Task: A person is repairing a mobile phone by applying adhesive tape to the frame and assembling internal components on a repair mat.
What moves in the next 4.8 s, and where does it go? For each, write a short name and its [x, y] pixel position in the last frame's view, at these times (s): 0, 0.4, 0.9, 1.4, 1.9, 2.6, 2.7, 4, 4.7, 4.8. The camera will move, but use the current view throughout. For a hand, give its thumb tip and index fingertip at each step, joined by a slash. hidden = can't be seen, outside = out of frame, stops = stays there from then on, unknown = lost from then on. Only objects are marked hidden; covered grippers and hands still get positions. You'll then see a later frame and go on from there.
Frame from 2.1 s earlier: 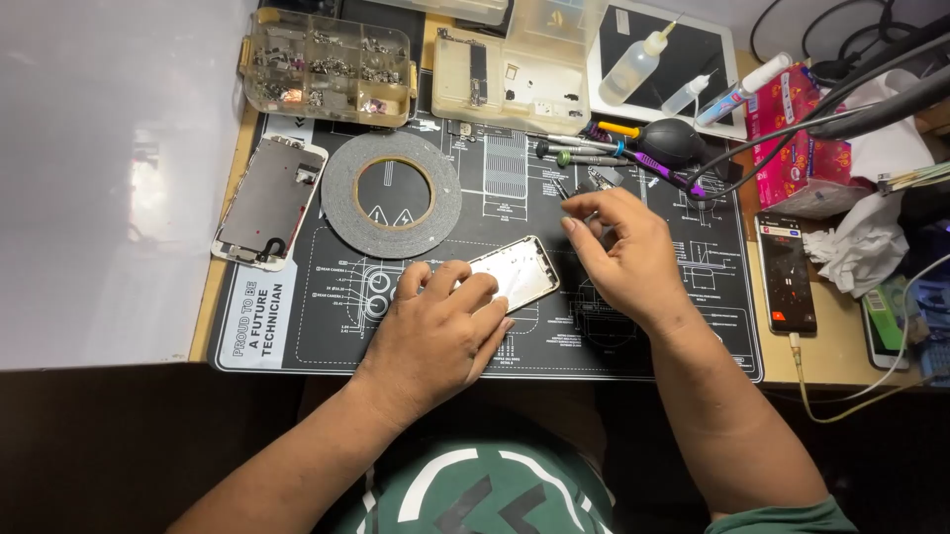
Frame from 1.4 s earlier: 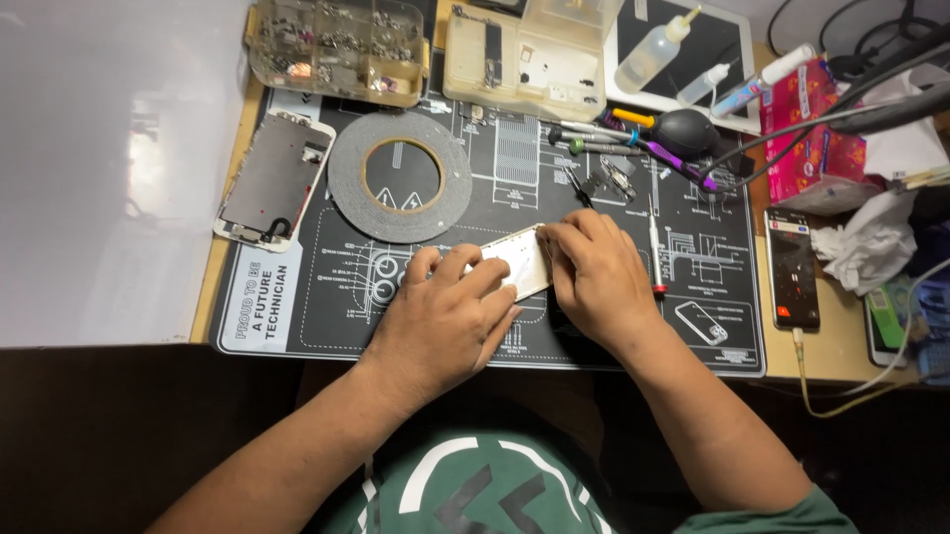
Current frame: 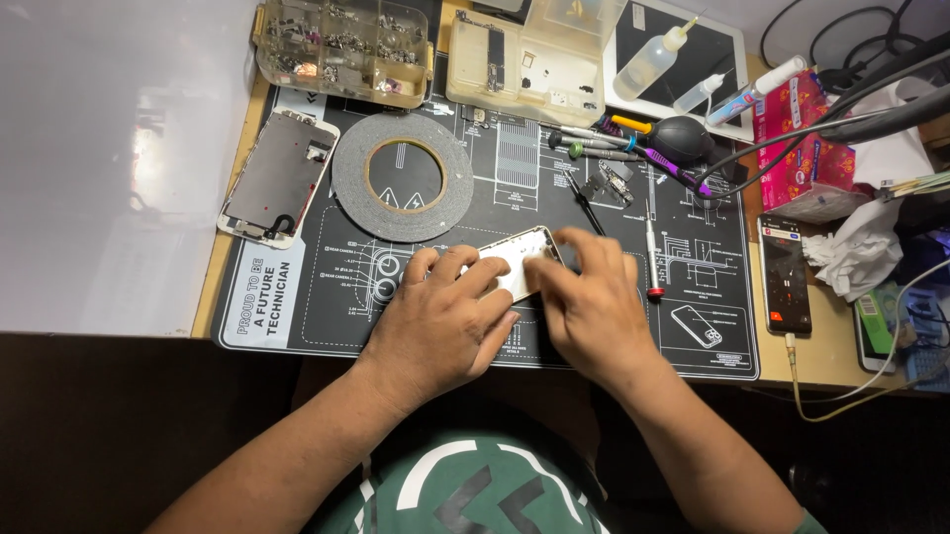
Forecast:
left hand: [513, 310]/[493, 313] [481, 301]/[490, 292] [481, 300]/[492, 291] [483, 296]/[490, 290] [493, 298]/[495, 287] [525, 317]/[502, 286] [519, 316]/[500, 283] [525, 314]/[491, 268] [474, 325]/[496, 251] [461, 322]/[488, 252]
right hand: [547, 281]/[529, 272] [528, 311]/[512, 303] [549, 256]/[538, 255] [547, 270]/[531, 262] [557, 298]/[530, 278] [549, 298]/[522, 288] [544, 312]/[516, 300] [593, 253]/[581, 223] [659, 250]/[657, 237] [654, 252]/[652, 241]

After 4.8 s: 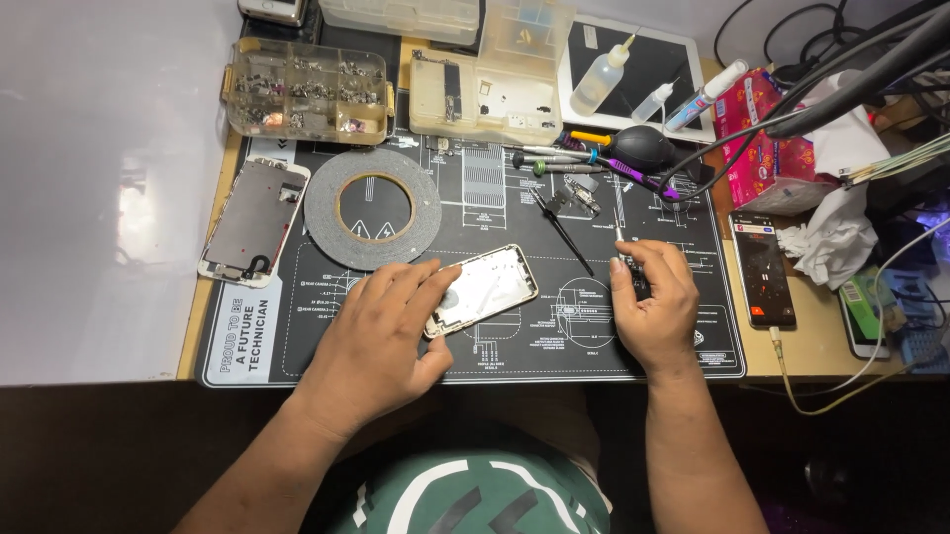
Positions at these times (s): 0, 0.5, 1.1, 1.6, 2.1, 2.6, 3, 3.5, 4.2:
grey adhesive tape roll: [373, 208] [373, 208] [373, 208] [373, 208] [373, 208] [373, 208] [362, 227] [367, 235] [358, 301]
left hand: [433, 342]/[454, 272] [453, 332]/[452, 269] [453, 334]/[450, 267] [456, 340]/[422, 230] [460, 350]/[429, 237] [380, 270]/[376, 219] [383, 290]/[375, 252] [397, 293]/[378, 264] [367, 385]/[347, 300]
right hand: [620, 258]/[617, 248] [598, 266]/[601, 258] [587, 272]/[593, 262] [595, 272]/[601, 283] [589, 268]/[601, 265] [585, 272]/[593, 272] [591, 270]/[596, 270] [593, 271]/[599, 272] [572, 307]/[574, 281]

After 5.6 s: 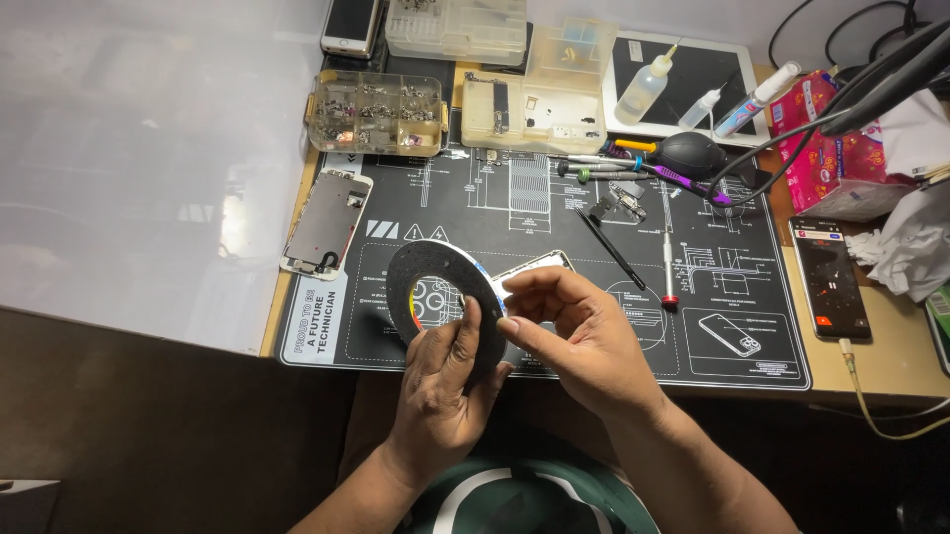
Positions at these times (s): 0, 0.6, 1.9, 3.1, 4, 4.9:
grey adhesive tape roll: [445, 310] [456, 305] [437, 307] [440, 209] stops
short strip of adhesive tape: hidden [513, 315] hidden [590, 262] [550, 277] [539, 262]
left hand: [503, 367]/[470, 307] [483, 351]/[486, 299] [458, 353]/[466, 314] [581, 279]/[581, 210] [536, 283]/[553, 223] [518, 262]/[560, 201]
right hand: [504, 325]/[505, 289] [520, 326]/[524, 312] [587, 359]/[586, 360] [679, 274]/[589, 246] [658, 247]/[662, 213] [553, 259]/[557, 231]

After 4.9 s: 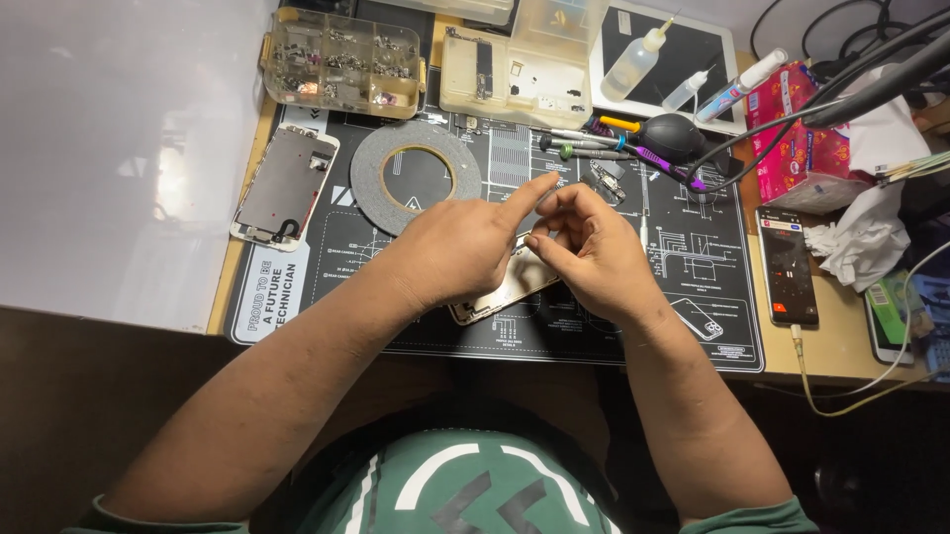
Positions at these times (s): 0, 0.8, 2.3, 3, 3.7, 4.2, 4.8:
silver phone back housing: [506, 282] [506, 275] [503, 270] [501, 265] [495, 272] [486, 274] [487, 276]
left hand: [500, 241]/[548, 178] [494, 256]/[495, 259] [488, 263]/[488, 269] [475, 271]/[506, 205] [480, 322]/[471, 232] [476, 323]/[462, 228] [477, 321]/[464, 225]
right hand: [535, 239]/[541, 209] [535, 242]/[550, 220] [547, 259]/[523, 243] [518, 274]/[500, 270] [527, 256]/[533, 247] [511, 249]/[516, 249] [514, 250]/[516, 247]

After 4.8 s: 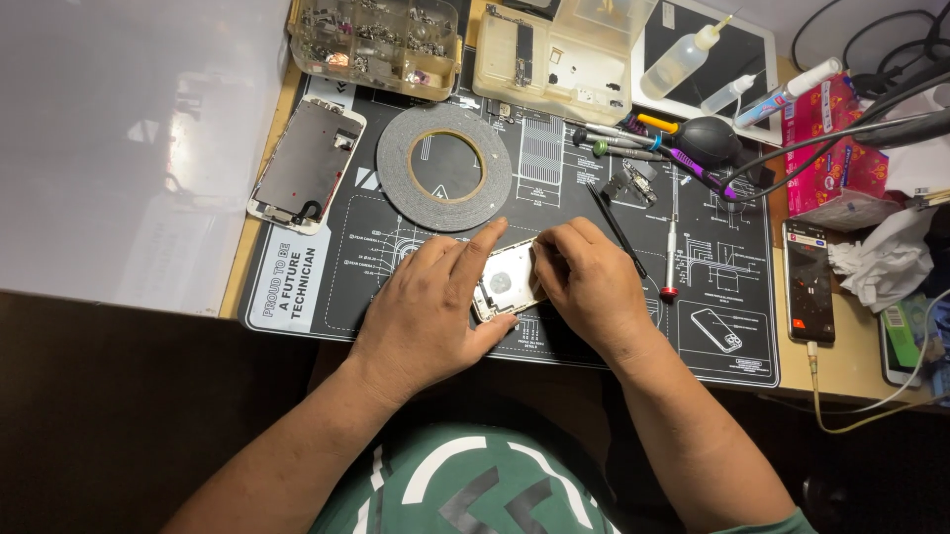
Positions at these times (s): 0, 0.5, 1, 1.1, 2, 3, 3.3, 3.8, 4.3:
left hand: [504, 322]/[500, 221] [503, 323]/[499, 222] [503, 321]/[497, 223] [505, 317]/[496, 223] [441, 239]/[448, 206] [509, 318]/[503, 221] [504, 318]/[501, 228] [495, 324]/[502, 232] [493, 325]/[499, 234]
right hand: [542, 249]/[544, 246] [544, 254]/[544, 248] [660, 199]/[654, 196] [690, 189]/[678, 186] [660, 186]/[653, 186] [636, 198]/[630, 199] [596, 214]/[589, 208] [574, 169]/[577, 163] [542, 157]/[549, 160]

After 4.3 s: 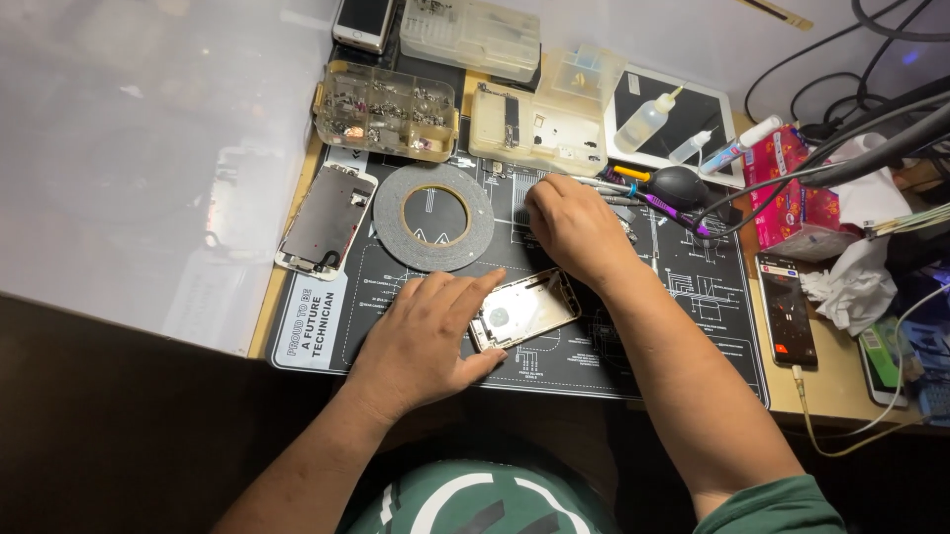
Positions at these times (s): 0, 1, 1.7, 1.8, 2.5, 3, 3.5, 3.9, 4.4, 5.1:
white phone screen assembly: [325, 220] [325, 220] [325, 220] [325, 220] [325, 220] [325, 220] [325, 220] [325, 220] [350, 207] [418, 213]
left hand: [498, 355]/[500, 274] [503, 357]/[502, 272] [506, 355]/[502, 274] [505, 355]/[501, 275] [507, 357]/[502, 277] [504, 354]/[500, 276] [456, 280]/[463, 235] [408, 237]/[395, 189] [365, 232]/[318, 172] [453, 248]/[406, 182]
right hand: [534, 206]/[541, 208] [573, 219]/[569, 214] [705, 214]/[701, 214] [658, 211]/[653, 207] [474, 160]/[474, 157] [505, 151]/[491, 144] [599, 213]/[584, 204] [609, 211]/[598, 200] stops

